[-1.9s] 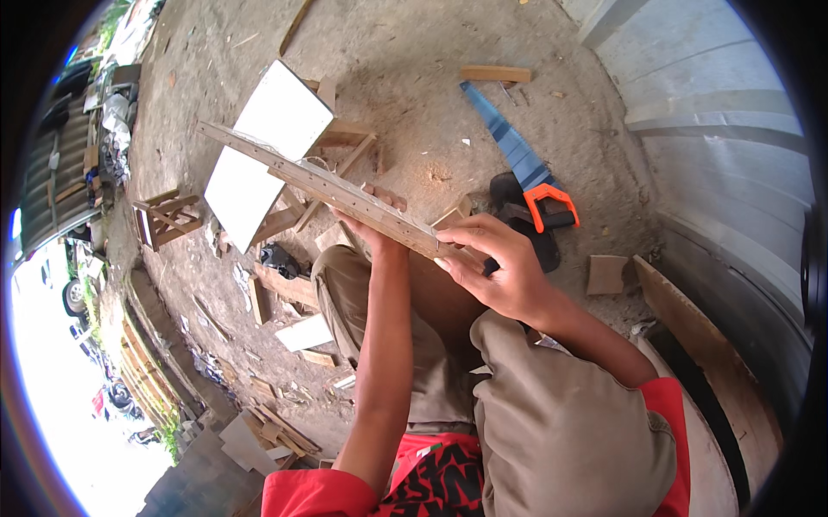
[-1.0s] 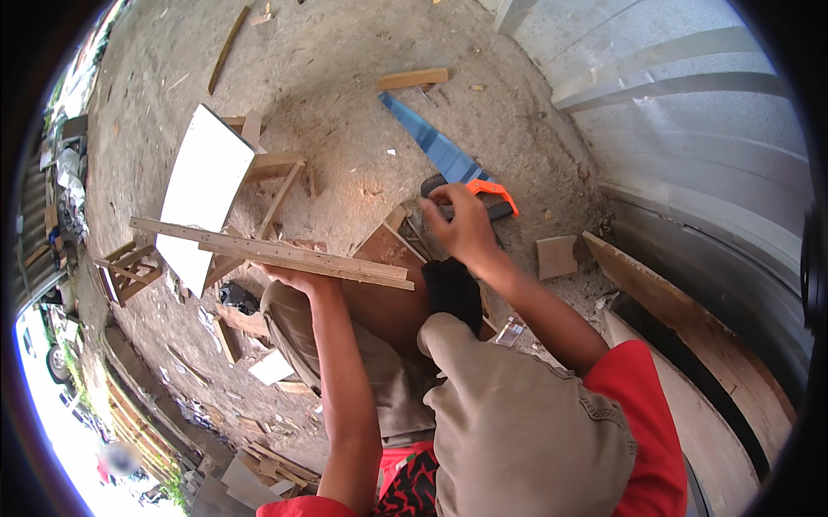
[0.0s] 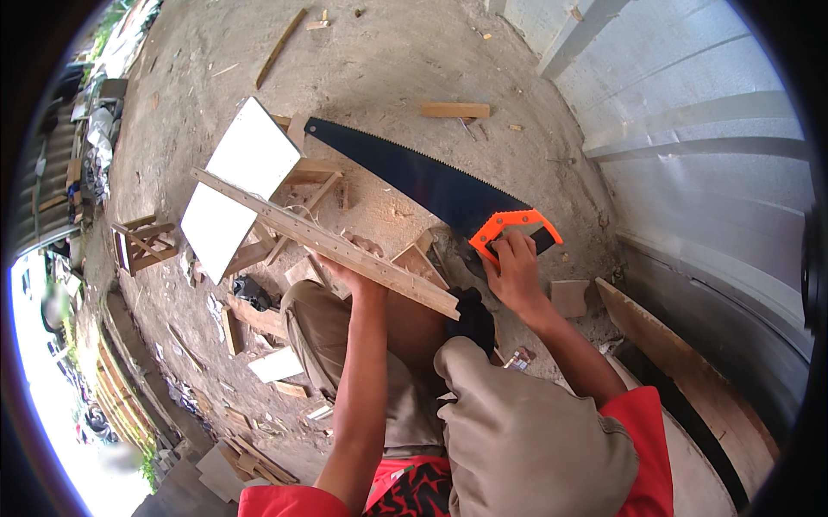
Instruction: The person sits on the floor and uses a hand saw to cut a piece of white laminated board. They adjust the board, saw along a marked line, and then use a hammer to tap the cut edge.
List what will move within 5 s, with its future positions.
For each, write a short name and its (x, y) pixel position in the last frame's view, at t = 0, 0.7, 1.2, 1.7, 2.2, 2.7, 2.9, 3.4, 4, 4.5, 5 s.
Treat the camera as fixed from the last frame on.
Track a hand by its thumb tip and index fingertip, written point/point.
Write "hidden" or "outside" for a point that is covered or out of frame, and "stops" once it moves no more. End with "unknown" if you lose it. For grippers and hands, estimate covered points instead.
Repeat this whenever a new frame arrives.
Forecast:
hand saw with orange handle: (446, 191) (390, 201) (418, 123) (336, 106) (243, 162) (242, 163) (231, 169) (199, 232) stops
white laminated board: (323, 238) (302, 263) (281, 278) (279, 270) (253, 279) (243, 330) (247, 332) (247, 306) (199, 340) (193, 277) (220, 266)
short brown wooden plank: (358, 268) (434, 342) (405, 335) (356, 303) hidden hidden hidden (300, 311) (267, 326) (262, 300) (281, 286)
left hand: (311, 252)/(342, 234) (307, 249)/(331, 211) (287, 255)/(297, 244) (288, 258)/(294, 243) (269, 272)/(273, 256) (253, 319)/(259, 302) (255, 322)/(261, 304) (258, 322)/(264, 291) (231, 357)/(230, 312) (228, 329)/(254, 302) (238, 308)/(271, 289)
right hand: (488, 258)/(494, 246) (473, 255)/(474, 248) (522, 206)/(527, 196) (436, 128)/(421, 103) (285, 167)/(280, 148) (276, 173)/(277, 155) (264, 184)/(261, 165) (304, 372)/(287, 343) (311, 345)/(307, 330) (335, 290)/(338, 283) (334, 271)/(336, 268)

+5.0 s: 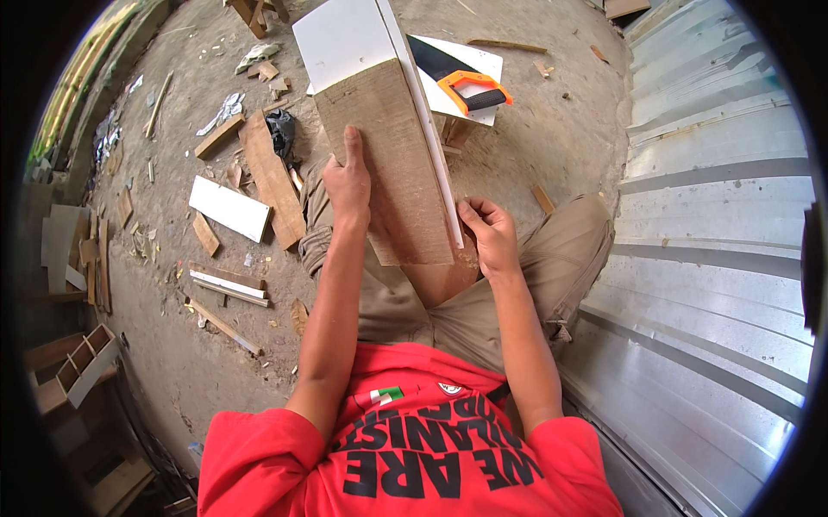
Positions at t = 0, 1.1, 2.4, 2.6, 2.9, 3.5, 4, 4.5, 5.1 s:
white laminated board: (388, 93) (397, 113) (415, 112) (423, 115) (420, 116) (369, 97) (389, 60) (364, 76) (352, 146)
short brown wooden plank: (391, 162) (394, 177) (409, 186) (414, 187) (411, 187) (374, 162) (390, 144) (380, 150) (375, 192)
left hand: (352, 130)/(366, 151) (355, 136)/(376, 157) (386, 140)/(388, 167) (396, 143)/(389, 174) (393, 141)/(389, 171) (329, 130)/(338, 147) (338, 118)/(351, 130) (309, 136)/(333, 124) (318, 165)/(357, 153)
right hand: (463, 204)/(458, 203) (454, 228)/(455, 220) (457, 175)/(449, 185) (466, 177)/(454, 188) (469, 177)/(454, 187) (450, 202)/(440, 194) (476, 202)/(466, 189) (474, 217)/(469, 196) (441, 252)/(450, 225)

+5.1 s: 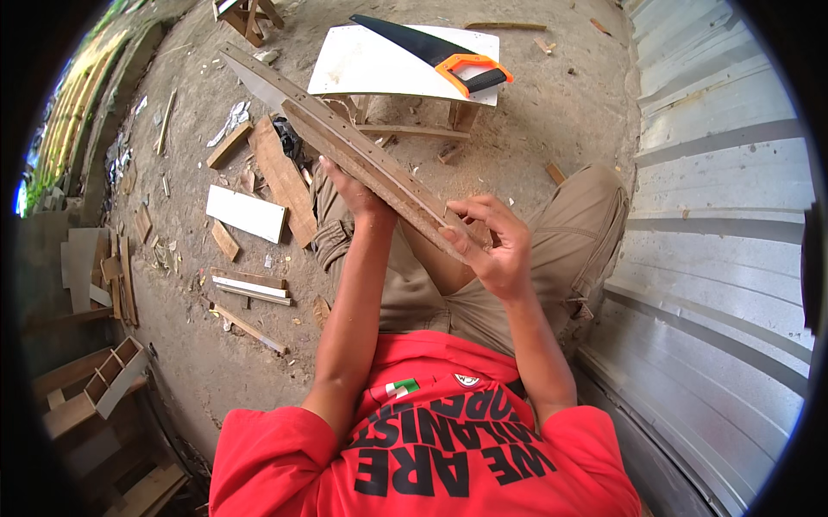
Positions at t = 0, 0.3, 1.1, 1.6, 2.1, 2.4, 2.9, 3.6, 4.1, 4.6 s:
white laminated board: (349, 138) (346, 139) (363, 104) (366, 106) (366, 103) (373, 103) (379, 102) (327, 127) (286, 150) (246, 208)
short brown wooden plank: (378, 181) (374, 181) (394, 172) (396, 174) (394, 170) (397, 173) (401, 173) (361, 190) (326, 210) (295, 247)
left hand: (321, 161)/(359, 145) (324, 160)/(360, 147) (334, 149)/(362, 134) (335, 147)/(360, 133) (336, 145)/(360, 133) (337, 143)/(370, 136) (341, 143)/(375, 135) (295, 172)/(320, 150) (267, 201)/(289, 169) (246, 252)/(263, 219)
right hand: (446, 235)/(454, 207) (443, 240)/(453, 216) (455, 221)/(477, 215) (453, 223)/(474, 221) (454, 220)/(476, 219) (455, 227)/(475, 225) (457, 227)/(477, 231) (426, 233)/(447, 221) (414, 251)/(435, 234) (383, 276)/(400, 258)

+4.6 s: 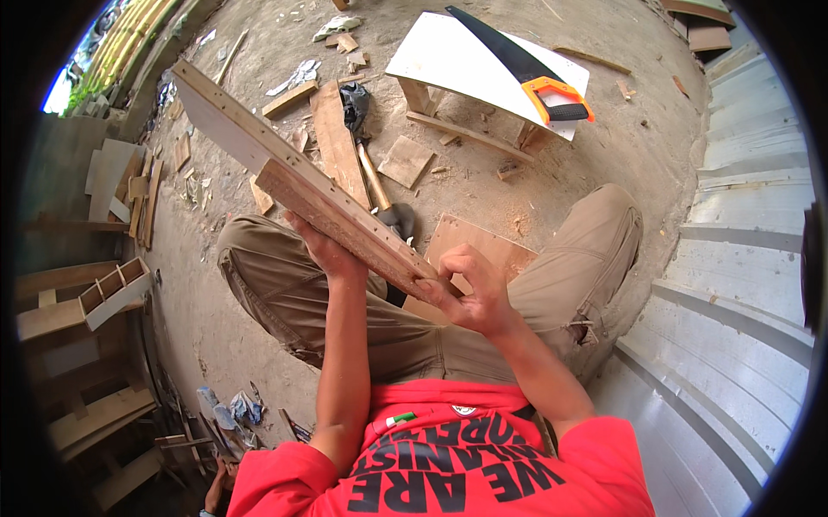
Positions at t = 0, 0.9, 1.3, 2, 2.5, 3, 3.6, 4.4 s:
white laminated board: (298, 174) (294, 237) (315, 218) (373, 146) (337, 199) (340, 164) (346, 180) (342, 140)
short brown wooden plank: (343, 233) (327, 261) (353, 248) (334, 221) (304, 219) stops
left hand: (286, 218)/(311, 188) (277, 248)/(294, 232) (296, 248)/(323, 235) (288, 234)/(310, 229) (354, 203)/(325, 167) (322, 196)/(313, 199) (337, 210)/(331, 206) (339, 165)/(338, 140)
right hand: (423, 285)/(445, 272) (380, 183)/(395, 180) (341, 178)/(343, 202) (401, 155)/(405, 148) (389, 196)/(391, 185) (438, 122)/(445, 133) (462, 187)/(462, 188) (420, 120)/(421, 117)

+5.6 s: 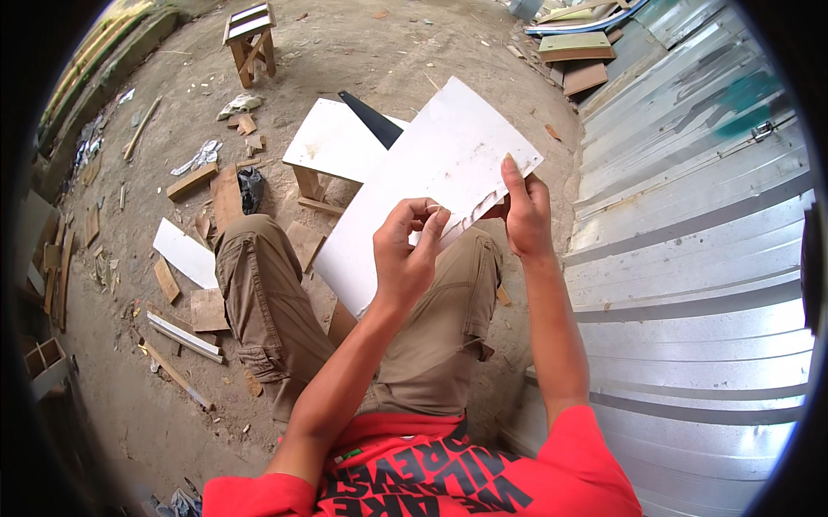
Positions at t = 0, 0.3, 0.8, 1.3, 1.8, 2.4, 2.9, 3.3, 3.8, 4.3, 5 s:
white laminated board: (420, 194) (406, 237) (362, 265) (353, 258) (354, 266) stops
left hand: (447, 216)/(442, 215) (410, 158)/(374, 127) (368, 136)/(337, 173) (329, 141)/(319, 169) (315, 148)/(312, 176) (319, 150)/(311, 182) (325, 149)/(306, 190) (320, 149)/(314, 190) (315, 146)/(313, 187) (325, 148)/(315, 187) (326, 149)/(318, 185)
right hand: (506, 163)/(485, 164) (453, 194)/(438, 201) (437, 209)/(419, 211) (403, 266)/(405, 256) (402, 260)/(410, 241) (392, 268)/(398, 261) (398, 274)/(404, 266) (404, 281)/(410, 273) (390, 274)/(396, 269) (391, 284)/(402, 265) (399, 279)/(409, 270)

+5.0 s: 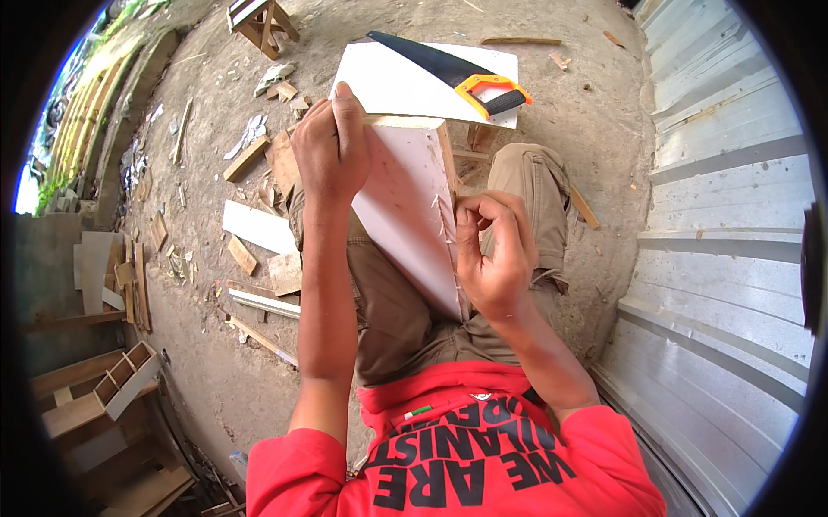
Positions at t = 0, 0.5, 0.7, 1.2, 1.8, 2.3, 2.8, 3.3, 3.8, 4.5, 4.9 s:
left hand: (343, 91)/(350, 130) (345, 92)/(350, 134) (344, 90)/(352, 130) (339, 88)/(347, 135) (333, 89)/(345, 134) (324, 93)/(340, 138) (320, 98)/(337, 143) (337, 93)/(350, 138) (338, 95)/(348, 134) (323, 100)/(342, 145) (330, 99)/(343, 136)
right hand: (462, 215)/(471, 204) (471, 222)/(479, 204) (466, 219)/(471, 201) (465, 209)/(468, 196) (452, 202)/(460, 194) (449, 199)/(455, 195) (452, 193)/(453, 188) (461, 193)/(465, 181) (463, 206)/(472, 210) (452, 206)/(459, 204) (449, 198)/(454, 191)

